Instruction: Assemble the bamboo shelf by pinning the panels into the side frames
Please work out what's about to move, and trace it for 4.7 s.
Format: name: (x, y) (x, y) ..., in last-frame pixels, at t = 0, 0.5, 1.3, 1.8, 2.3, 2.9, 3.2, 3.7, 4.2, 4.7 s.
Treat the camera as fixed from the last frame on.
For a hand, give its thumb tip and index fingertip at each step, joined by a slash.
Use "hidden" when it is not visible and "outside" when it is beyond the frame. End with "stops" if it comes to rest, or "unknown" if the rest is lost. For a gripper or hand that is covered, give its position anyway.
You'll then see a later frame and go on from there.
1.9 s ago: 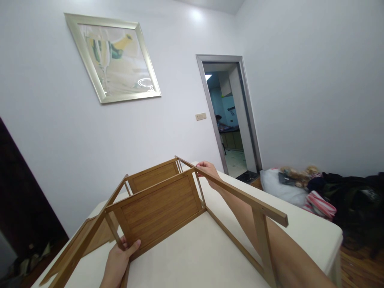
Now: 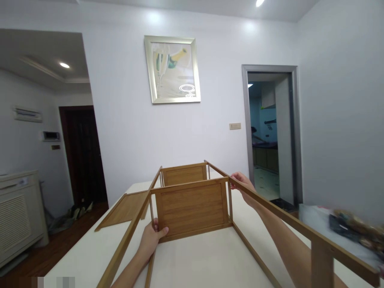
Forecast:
left hand: (170, 226)/(166, 221) (169, 226)/(166, 220) (169, 227)/(165, 221) (169, 228)/(164, 220) (168, 229)/(161, 222) outside outside (173, 263)/(169, 264) (155, 236)/(158, 232) (159, 232)/(160, 226)
right hand: (231, 176)/(231, 179) (230, 175)/(231, 180) (231, 187)/(229, 190) (221, 219)/(222, 212) (221, 218)/(220, 215) (221, 218)/(220, 215) (220, 218)/(221, 215) (219, 218)/(222, 215) (220, 217)/(221, 214) (221, 214)/(226, 212)

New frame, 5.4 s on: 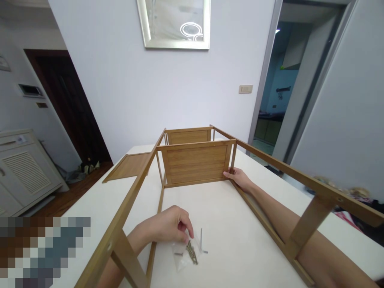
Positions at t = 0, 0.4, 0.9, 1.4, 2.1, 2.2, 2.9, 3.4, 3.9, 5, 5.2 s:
metal screw: hidden hidden hidden hidden hidden hidden (201, 219) (186, 192) (169, 182) hidden hidden
left hand: (186, 242)/(193, 238) (186, 244)/(193, 238) (196, 239)/(204, 234) (197, 236)/(203, 235) (197, 237)/(205, 237) (196, 236)/(205, 237) (201, 219)/(200, 219) (186, 194)/(186, 195) (169, 180)/(171, 182) (151, 150)/(152, 151) (150, 149)/(150, 151)

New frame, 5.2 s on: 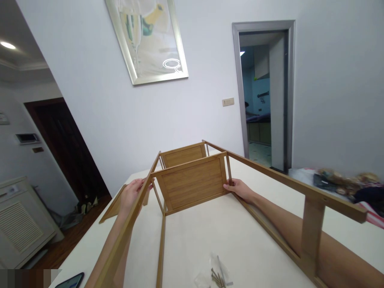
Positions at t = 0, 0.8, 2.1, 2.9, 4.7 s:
right hand: (223, 185)/(226, 185) (223, 185)/(226, 185) (222, 182)/(225, 183) (223, 181)/(223, 181) (230, 243)/(224, 236)

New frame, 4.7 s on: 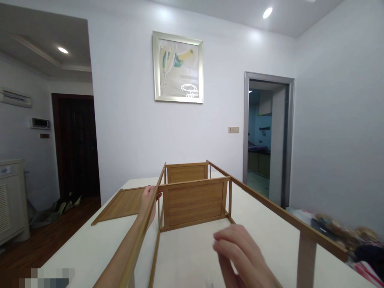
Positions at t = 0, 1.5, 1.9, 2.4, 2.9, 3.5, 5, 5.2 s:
bamboo shelf panel: (195, 203) (199, 201) (199, 201) (199, 203) (200, 205) (200, 204) (205, 196) (200, 203)
right hand: (227, 269)/(223, 261) (180, 181)/(179, 184) (180, 182)/(178, 184) (181, 182)/(179, 185) (180, 182)/(179, 184) (180, 182)/(178, 184) (220, 272)/(208, 278) (188, 180)/(184, 180)

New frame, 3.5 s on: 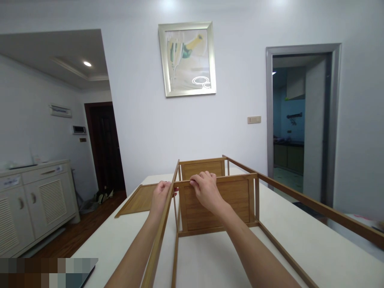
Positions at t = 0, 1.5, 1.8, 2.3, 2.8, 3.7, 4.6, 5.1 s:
right hand: (193, 180)/(191, 182) outside (200, 178)/(196, 178) (198, 181)/(196, 182) stops

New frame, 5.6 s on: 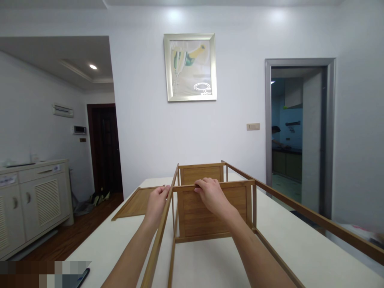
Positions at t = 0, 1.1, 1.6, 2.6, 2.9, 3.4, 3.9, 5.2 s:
left hand: (173, 184)/(171, 193) (174, 184)/(172, 192) (174, 188)/(171, 188) (172, 185)/(172, 189) (172, 185)/(172, 188) (171, 185)/(172, 191) (173, 186)/(172, 189) (187, 234)/(181, 225)
right hand: (197, 187)/(195, 187) (197, 187)/(195, 186) (197, 187)/(194, 186) (198, 186)/(194, 186) (198, 186)/(194, 186) (198, 186)/(193, 185) (198, 185)/(193, 185) (244, 260)/(236, 263)

